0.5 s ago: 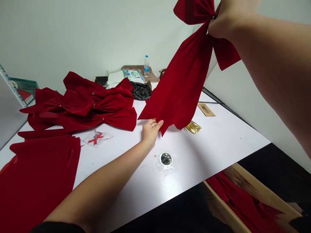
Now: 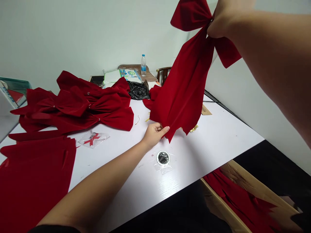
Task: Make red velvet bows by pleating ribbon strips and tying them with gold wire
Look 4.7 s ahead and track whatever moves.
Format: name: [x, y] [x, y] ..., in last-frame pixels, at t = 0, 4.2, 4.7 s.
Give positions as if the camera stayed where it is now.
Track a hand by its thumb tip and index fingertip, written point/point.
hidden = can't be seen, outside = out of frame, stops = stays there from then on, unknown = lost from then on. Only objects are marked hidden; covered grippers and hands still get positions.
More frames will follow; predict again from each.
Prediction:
red velvet bow with long tails: [190, 68] [180, 123] [177, 124]
left hand: [172, 127]/[161, 133] [161, 120]/[162, 123] [161, 121]/[162, 124]

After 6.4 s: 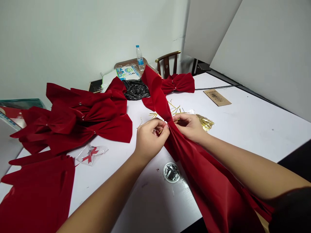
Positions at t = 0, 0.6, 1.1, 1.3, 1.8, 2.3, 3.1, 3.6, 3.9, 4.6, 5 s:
red velvet bow with long tails: [181, 137] [180, 137] [180, 138] [180, 138] [181, 137] [181, 136] [176, 150] [175, 146] [173, 143] [176, 140] [176, 138]
gold wire tie: [165, 124] hidden hidden hidden hidden hidden hidden hidden hidden [164, 131] [164, 129]
left hand: [166, 127]/[166, 129] [165, 126]/[166, 128] [165, 126]/[166, 127] [166, 126]/[167, 127] [165, 127]/[166, 129] [161, 122]/[164, 123] [166, 131]/[168, 134] [160, 130]/[162, 129] [160, 128]/[162, 129] [165, 129]/[163, 128] [165, 127]/[163, 128]
right hand: [168, 129]/[168, 123] [168, 128]/[169, 122] [168, 129]/[170, 123] [169, 128]/[170, 123] [169, 128]/[171, 123] [172, 127]/[173, 127] [166, 144]/[165, 144] [163, 136]/[166, 134] [164, 132]/[164, 126] [165, 131]/[166, 127] [166, 132]/[168, 125]

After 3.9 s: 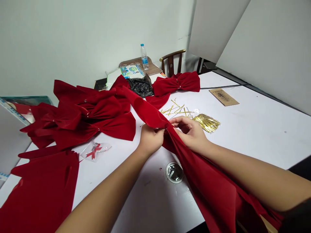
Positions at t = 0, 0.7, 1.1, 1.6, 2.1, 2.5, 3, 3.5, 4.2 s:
red velvet bow with long tails: [177, 142] [180, 139] [180, 137] stops
left hand: [163, 126]/[165, 128] [169, 127]/[167, 127] [168, 125]/[166, 127] [169, 126]/[168, 127] [167, 126]/[168, 125] [170, 128]/[171, 128] [170, 127]/[171, 128] [169, 127]/[169, 128] [172, 126]/[168, 129]
right hand: [168, 130]/[168, 125] [169, 129]/[170, 125] [170, 130]/[172, 124] [170, 129]/[171, 124] [170, 130]/[174, 124] [167, 129]/[173, 126] [171, 125]/[173, 124] [169, 127]/[172, 124] [171, 131]/[173, 129]

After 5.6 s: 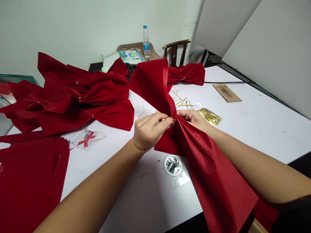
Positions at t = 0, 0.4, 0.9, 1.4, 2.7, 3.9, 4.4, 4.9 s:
red velvet bow with long tails: [186, 131] [186, 132] [184, 131] [190, 132] [186, 132] [189, 130] [186, 131] [197, 137]
gold wire tie: [174, 121] [174, 121] [173, 118] hidden hidden [178, 117] [179, 116] [180, 114]
left hand: [168, 122]/[174, 121] [169, 123]/[172, 121] [171, 119]/[171, 121] [181, 114]/[176, 122] [178, 117]/[175, 121] [174, 120]/[177, 118] [173, 118]/[174, 119] [182, 116]/[173, 120]
right hand: [173, 128]/[175, 124] [174, 126]/[174, 124] [172, 122]/[174, 120] [180, 115]/[178, 115] [178, 118]/[179, 117] [175, 122]/[178, 121] [176, 122]/[178, 120] [182, 121]/[182, 122]

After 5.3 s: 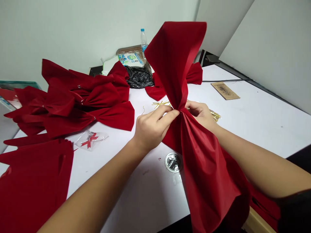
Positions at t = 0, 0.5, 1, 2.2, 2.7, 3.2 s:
red velvet bow with long tails: [190, 126] [187, 128] [190, 130] [191, 119] [180, 128] [176, 130]
left hand: [171, 116]/[178, 113] [173, 117]/[174, 119] [181, 118]/[175, 122] [177, 106]/[176, 114] [183, 118]/[181, 118] [177, 121]/[176, 122]
right hand: [179, 115]/[181, 114] [174, 119]/[176, 118] [179, 118]/[177, 117] [188, 107]/[187, 105] [183, 117]/[181, 116] [182, 119]/[180, 121]

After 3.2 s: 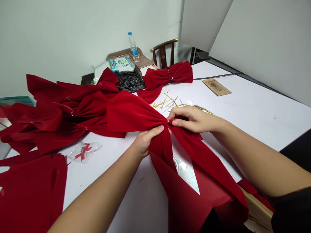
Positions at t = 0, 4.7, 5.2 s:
red velvet bow with long tails: [166, 135] [253, 187] hidden
right hand: [171, 124]/[170, 126] [260, 184]/[261, 177] [186, 166]/[181, 145]

